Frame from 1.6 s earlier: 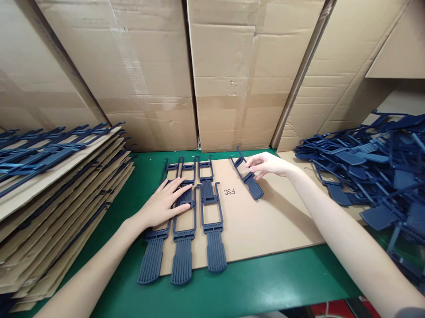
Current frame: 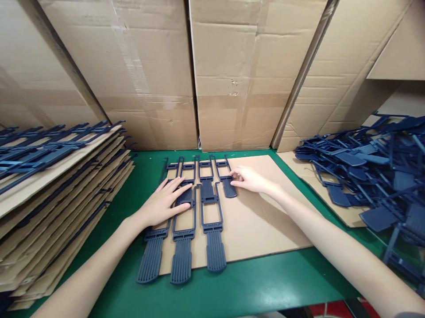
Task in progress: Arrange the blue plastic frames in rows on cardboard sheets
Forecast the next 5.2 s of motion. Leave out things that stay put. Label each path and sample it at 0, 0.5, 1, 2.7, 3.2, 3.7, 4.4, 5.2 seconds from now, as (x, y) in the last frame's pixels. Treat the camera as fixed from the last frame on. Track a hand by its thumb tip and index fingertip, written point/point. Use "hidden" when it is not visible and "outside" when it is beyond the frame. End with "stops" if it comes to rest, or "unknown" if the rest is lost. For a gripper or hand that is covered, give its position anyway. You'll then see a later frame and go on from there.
bunch of blue plastic frames: hidden hidden hidden (371, 188) (362, 178) (392, 134) (239, 124) (235, 151)
left hand: (189, 206)/(192, 186) (190, 206)/(192, 186) (189, 203)/(192, 184) (183, 196)/(190, 182) (184, 196)/(190, 182) (188, 200)/(190, 182) (190, 204)/(192, 185) unknown
right hand: (232, 183)/(230, 179) (233, 179)/(230, 174) (360, 189)/(353, 170) (399, 190)/(410, 187) (391, 159)/(386, 165) (392, 119)/(390, 125) (231, 131)/(239, 125) (237, 147)/(240, 142)

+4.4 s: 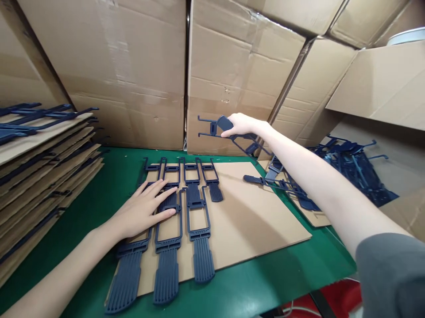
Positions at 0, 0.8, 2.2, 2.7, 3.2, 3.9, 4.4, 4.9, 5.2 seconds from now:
bunch of blue plastic frames: (229, 131) (221, 157) (220, 162) (210, 160) (213, 157) stops
blue plastic frame: (262, 181) (262, 181) (262, 181) (262, 181) (262, 190) (272, 171) (282, 157) (289, 163) (287, 156)
right hand: (221, 137)/(228, 132) (223, 153)/(226, 149) (243, 162)/(237, 164) (221, 156)/(214, 156) (262, 190)/(254, 177) (260, 167)/(271, 160) (276, 162)/(279, 151) (284, 169)/(287, 154) (285, 161)/(285, 147)

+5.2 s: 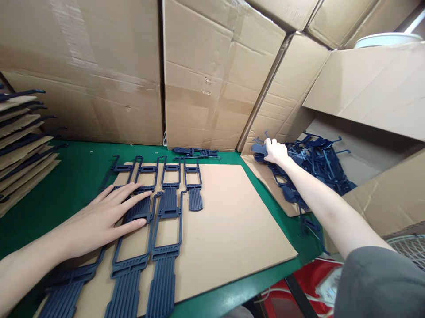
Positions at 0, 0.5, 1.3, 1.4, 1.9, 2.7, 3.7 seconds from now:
bunch of blue plastic frames: hidden hidden (301, 167) (300, 167) (301, 154) (215, 140) (216, 165)

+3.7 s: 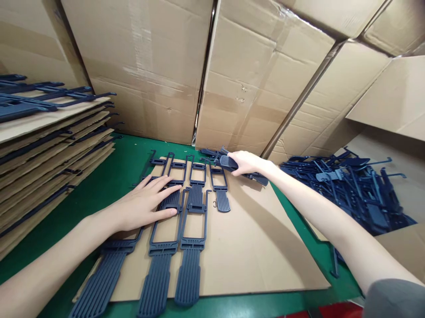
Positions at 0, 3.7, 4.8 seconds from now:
right hand: (234, 172)/(231, 162) (270, 188)/(262, 183) (228, 173)/(225, 169)

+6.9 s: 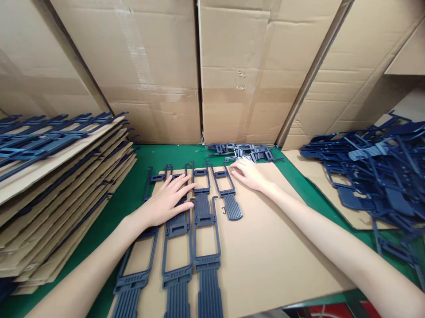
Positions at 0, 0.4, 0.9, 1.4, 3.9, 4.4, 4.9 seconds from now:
bunch of blue plastic frames: hidden hidden hidden hidden (337, 102) (294, 101) (238, 142)
left hand: (193, 204)/(197, 185) (190, 193)/(192, 180) (186, 194)/(190, 179) (187, 195)/(194, 181) unknown
right hand: (233, 171)/(230, 170) (233, 168)/(232, 169) (235, 163)/(232, 164) (234, 162)/(231, 164) (335, 92)/(347, 78) (282, 102)/(279, 90) (233, 144)/(226, 140)

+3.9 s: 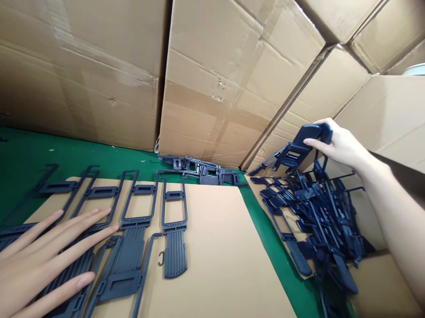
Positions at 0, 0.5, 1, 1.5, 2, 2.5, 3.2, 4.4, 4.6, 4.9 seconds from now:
bunch of blue plastic frames: (300, 148) (272, 139) (203, 164) (223, 163) (220, 189) (219, 179) (219, 188) (242, 204) (246, 203) (257, 175)
right hand: (302, 139)/(310, 129) (261, 136)/(259, 121) (197, 166)/(189, 159) (224, 149)/(217, 143) (227, 198)/(216, 186) (222, 181)/(228, 175) (219, 195)/(227, 184) (248, 210)/(231, 201) (247, 207)/(241, 204) (255, 172)/(249, 169)

